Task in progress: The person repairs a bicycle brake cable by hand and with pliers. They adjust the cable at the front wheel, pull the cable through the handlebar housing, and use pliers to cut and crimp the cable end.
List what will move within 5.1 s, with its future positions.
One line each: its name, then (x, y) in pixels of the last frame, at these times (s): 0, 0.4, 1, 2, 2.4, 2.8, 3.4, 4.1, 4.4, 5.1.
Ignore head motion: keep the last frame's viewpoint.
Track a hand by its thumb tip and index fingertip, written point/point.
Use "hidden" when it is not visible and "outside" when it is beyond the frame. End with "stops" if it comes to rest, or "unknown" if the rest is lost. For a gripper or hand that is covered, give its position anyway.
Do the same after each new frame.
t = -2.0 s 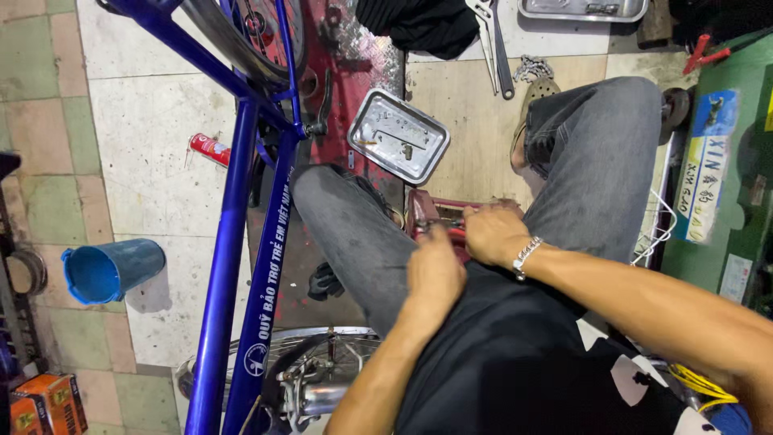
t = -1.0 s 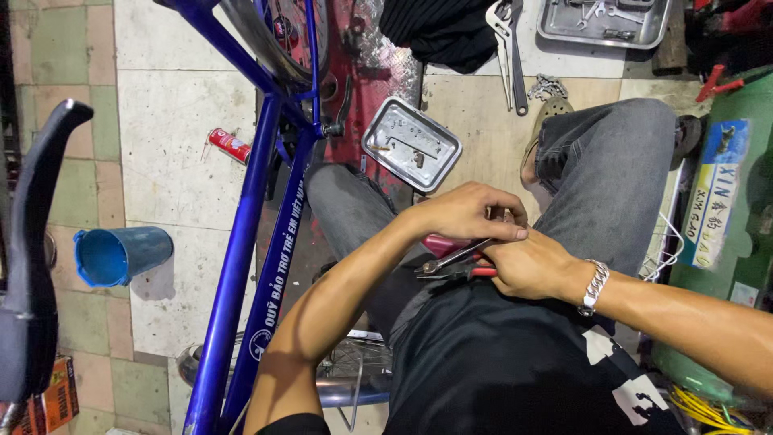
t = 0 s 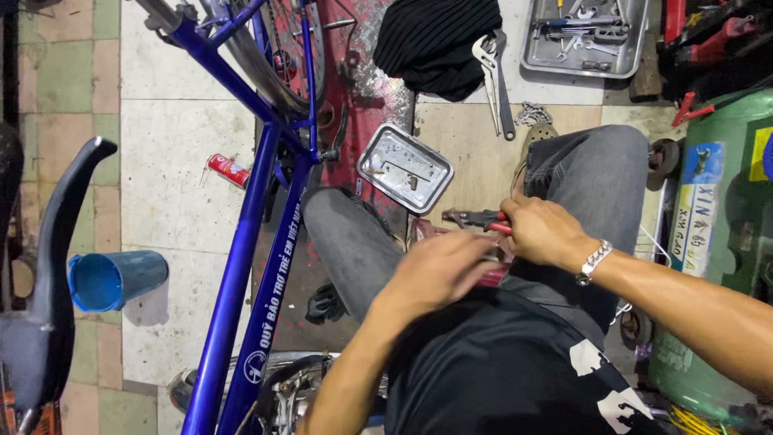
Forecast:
red and black handled pliers: (489, 221) (482, 248) (481, 236) (483, 229) (511, 202) (523, 203) (530, 214) (523, 212) (526, 211) (517, 216)
small silver combination wrench: (435, 235) (427, 227) (401, 216) (432, 226) (415, 239) (426, 258) (432, 263) (445, 255) (449, 264) hidden
left hand: (492, 266)/(487, 244) (446, 183)/(441, 183) (353, 170)/(358, 170) (447, 220)/(443, 211) (452, 232)/(450, 219) (465, 248)/(465, 230) (469, 248)/(459, 230) (467, 235)/(461, 236) (478, 243)/(466, 235) (472, 229)/(466, 239)
right hand: (505, 238)/(506, 219) (503, 257)/(499, 238) (497, 245)/(497, 229) (504, 242)/(501, 214) (492, 228)/(484, 239) (490, 235)/(483, 235) (492, 245)/(485, 243) (487, 245)/(484, 235) (492, 241)/(487, 228) (489, 245)/(490, 230)

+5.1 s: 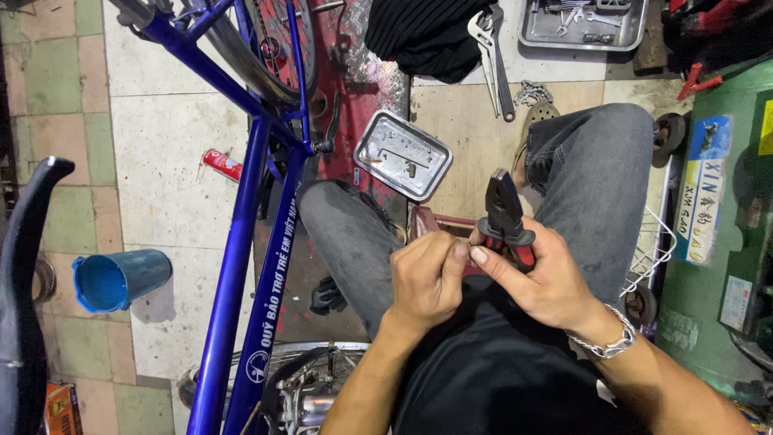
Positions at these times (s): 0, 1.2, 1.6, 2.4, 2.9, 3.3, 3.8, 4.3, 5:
red and black handled pliers: (506, 227) (511, 228) (504, 233) (510, 232) (520, 222) (527, 226) (537, 234) (548, 211) (544, 210)
small silver combination wrench: hidden hidden (433, 259) (429, 255) (429, 259) (428, 257) (420, 258) (412, 258) (416, 266)
left hand: (462, 240)/(456, 250) (458, 237)/(462, 244) (453, 233)/(449, 259) (450, 224)/(456, 257) (453, 226)/(458, 250) (451, 225)/(463, 252) (434, 223)/(444, 261) (451, 244)/(456, 230) (461, 253)/(457, 236)
right hand: (479, 256)/(479, 240) (480, 253)/(483, 240) (476, 256)/(479, 239) (475, 260)/(482, 238) (479, 259)/(486, 233) (478, 260)/(489, 232) (482, 257)/(494, 236) (493, 244)/(501, 222) (490, 245)/(500, 223)

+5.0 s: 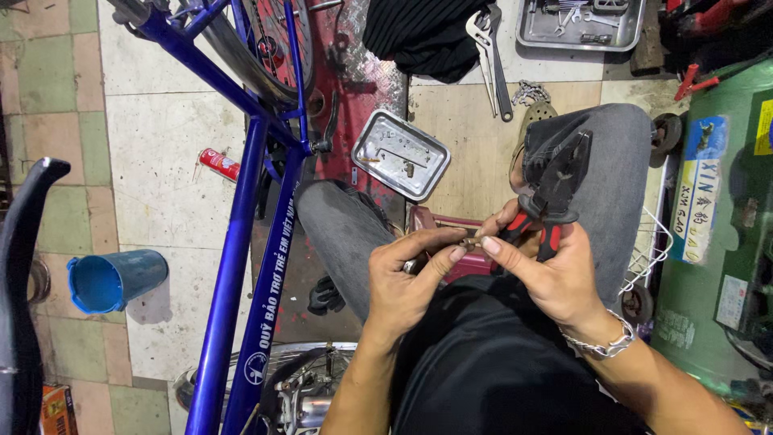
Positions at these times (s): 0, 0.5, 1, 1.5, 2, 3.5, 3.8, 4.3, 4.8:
red and black handled pliers: (547, 208) (550, 229) (545, 235) (543, 233) (554, 226) (548, 218) (549, 218) (555, 215) (508, 229)
small silver combination wrench: (414, 262) (415, 259) (414, 263) (421, 259) (426, 254) (432, 247) (431, 247) (423, 246) hidden
left hand: (460, 250)/(457, 232) (460, 250)/(456, 240) (460, 256)/(457, 237) (463, 242)/(458, 238) (466, 252)/(460, 239) (464, 239)/(460, 228) (466, 238)/(464, 225) (465, 236)/(460, 227) (476, 243)/(468, 237)
right hand: (491, 243)/(501, 220) (487, 248)/(498, 232) (484, 247)/(493, 232) (486, 249)/(493, 235) (489, 245)/(501, 229) (484, 238)/(493, 227) (484, 237)/(494, 225) (488, 234)/(496, 225) (483, 238)/(486, 223)

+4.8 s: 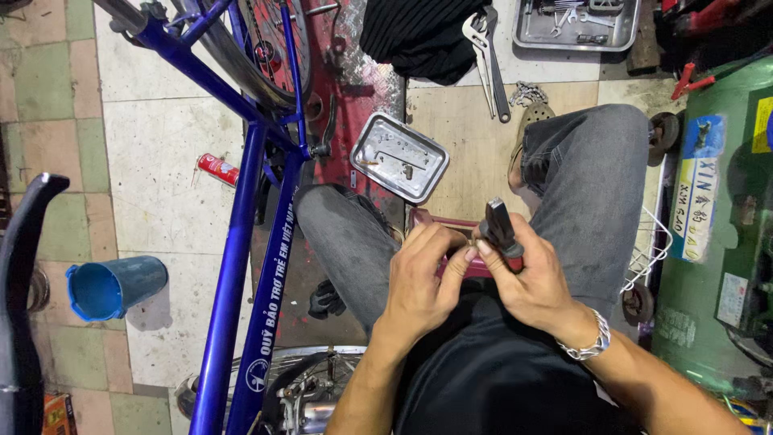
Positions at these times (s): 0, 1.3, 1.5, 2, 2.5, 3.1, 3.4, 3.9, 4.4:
red and black handled pliers: (502, 236) (500, 217) (499, 219) (499, 229) (514, 252) (514, 249) (515, 251) (522, 274) (519, 257)
small metal bolt with nut: (472, 243) (468, 243) (467, 244) (451, 240) (454, 241) (460, 242) hidden hidden hidden
left hand: (471, 249)/(464, 243) (470, 250)/(460, 241) (468, 252)/(458, 243) (450, 248)/(441, 232) (451, 248)/(444, 231) (456, 244)/(446, 244) (460, 249)/(452, 244) (461, 271)/(445, 262) (457, 259)/(448, 258)
right hand: (479, 244)/(481, 230) (477, 241)/(474, 232) (477, 244)/(474, 233) (494, 251)/(482, 227) (520, 273)/(498, 219) (539, 267)/(519, 220) (541, 274)/(518, 226) (532, 301)/(507, 264) (544, 281)/(525, 230)

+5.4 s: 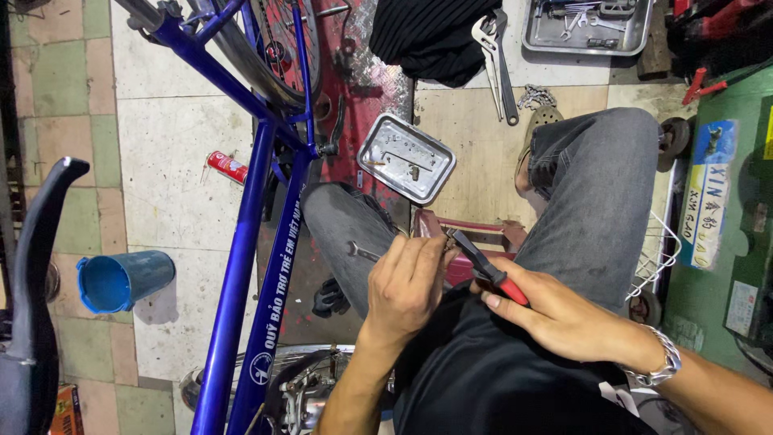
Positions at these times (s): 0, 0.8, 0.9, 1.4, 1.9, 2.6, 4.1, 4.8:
red and black handled pliers: (490, 272) (486, 270) (487, 272) (490, 261) (493, 244) (492, 238) (504, 269) (493, 218)
small silver combination wrench: (377, 256) (370, 256) (370, 258) (409, 258) (426, 257) (468, 235) (443, 245) (470, 227)
small metal bolt with nut: (449, 243) (448, 243) (447, 244) (461, 233) (469, 216) (466, 210) (469, 245) (467, 189)
left hand: (452, 251)/(442, 236) (447, 255)/(437, 239) (447, 255)/(437, 239) (440, 240)/(437, 234) (418, 268)/(438, 263) (465, 250)/(468, 248) (437, 246)/(431, 241) (484, 269)/(478, 253)
right hand: (488, 302)/(474, 277) (478, 302)/(466, 258) (481, 303)/(471, 260) (477, 287)/(480, 288) (482, 276)/(483, 279) (489, 263)/(481, 255) (500, 300)/(500, 301) (487, 242)/(492, 240)

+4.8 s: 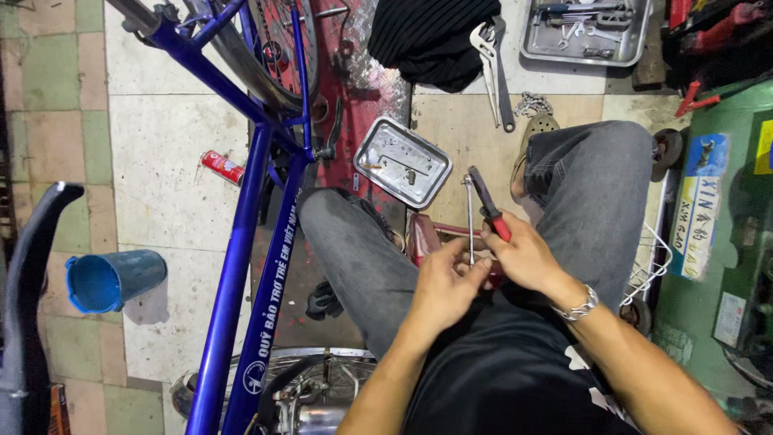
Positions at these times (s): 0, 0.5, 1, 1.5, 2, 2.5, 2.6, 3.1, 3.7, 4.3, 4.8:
red and black handled pliers: (492, 210) (483, 241) (496, 208) (482, 224) (478, 233) (476, 243) (476, 243) (495, 211) (488, 240) stops
small silver combination wrench: (470, 219) (413, 196) (481, 211) (440, 212) (443, 207) (432, 220) (433, 221) (445, 233) (438, 232) stops
small metal bolt with nut: (467, 180) (447, 222) (473, 179) (453, 200) (448, 208) (441, 219) (440, 220) (457, 197) (455, 218) hidden hidden
left hand: (482, 261)/(477, 245) (396, 177)/(402, 169) (484, 251)/(472, 227) (439, 223)/(441, 213) (434, 208)/(436, 192) (442, 216)/(446, 196) (441, 217)/(443, 201) (449, 260)/(435, 226) (458, 222)/(447, 208) (453, 217)/(447, 212) (451, 207)/(452, 213)
right hand: (486, 234)/(490, 232) (487, 262)/(485, 248) (493, 231)/(499, 228) (483, 250)/(481, 235) (472, 257)/(469, 239) (469, 270)/(472, 242) (473, 268)/(472, 243) (508, 232)/(508, 216) (490, 274)/(477, 234) stops

